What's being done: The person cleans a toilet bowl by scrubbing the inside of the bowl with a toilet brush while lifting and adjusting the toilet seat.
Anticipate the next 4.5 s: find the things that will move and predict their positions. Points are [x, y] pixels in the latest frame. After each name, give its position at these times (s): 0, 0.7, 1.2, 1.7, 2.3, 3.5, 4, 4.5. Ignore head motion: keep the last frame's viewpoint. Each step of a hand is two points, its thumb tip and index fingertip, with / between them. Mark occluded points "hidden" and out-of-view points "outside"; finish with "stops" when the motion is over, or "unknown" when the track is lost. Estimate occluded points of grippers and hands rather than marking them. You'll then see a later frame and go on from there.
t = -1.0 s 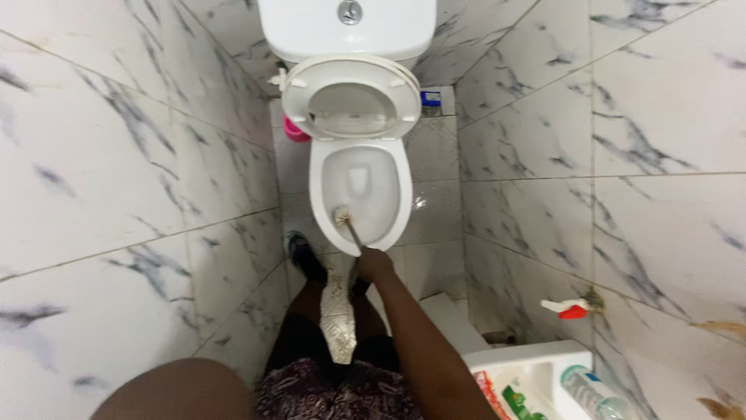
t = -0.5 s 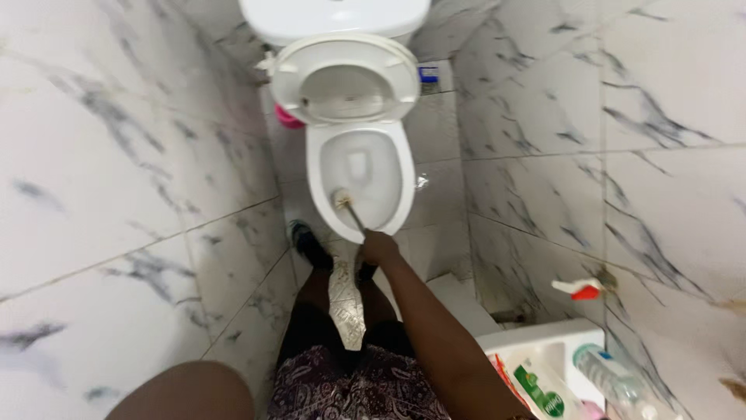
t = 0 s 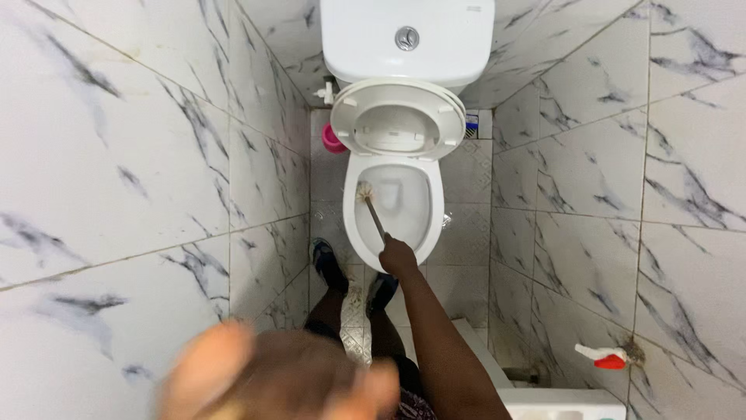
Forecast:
toilet brush with grey handle: [374, 216] [367, 216] [405, 196] [376, 236] [375, 203] [403, 198] [389, 203] [384, 225]
left hand: outside/[295, 392] [287, 270]/[338, 248] [278, 275]/[326, 253] [277, 278]/[322, 255] [290, 275]/[334, 255] [294, 281]/[336, 263] [304, 278]/[343, 258] [319, 250]/[347, 230]
right hand: [386, 251]/[386, 236] [375, 246]/[380, 231] [402, 219]/[405, 212] [385, 261]/[389, 257] [384, 232]/[387, 231] [399, 217]/[393, 215] [393, 228]/[391, 219] [390, 254]/[394, 256]

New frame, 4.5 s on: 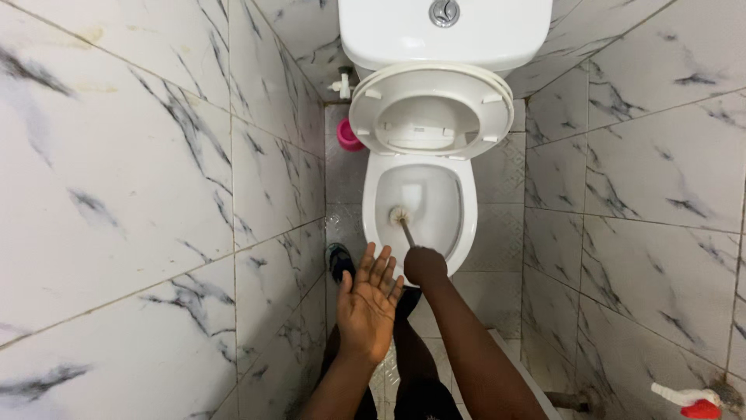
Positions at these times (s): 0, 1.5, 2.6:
toilet brush with grey handle: [408, 234] [397, 253] [442, 244]
left hand: [344, 270]/[375, 245] [310, 281]/[350, 251] [304, 255]/[349, 226]
right hand: [414, 266]/[418, 269] [408, 291]/[412, 278] [465, 301]/[469, 274]

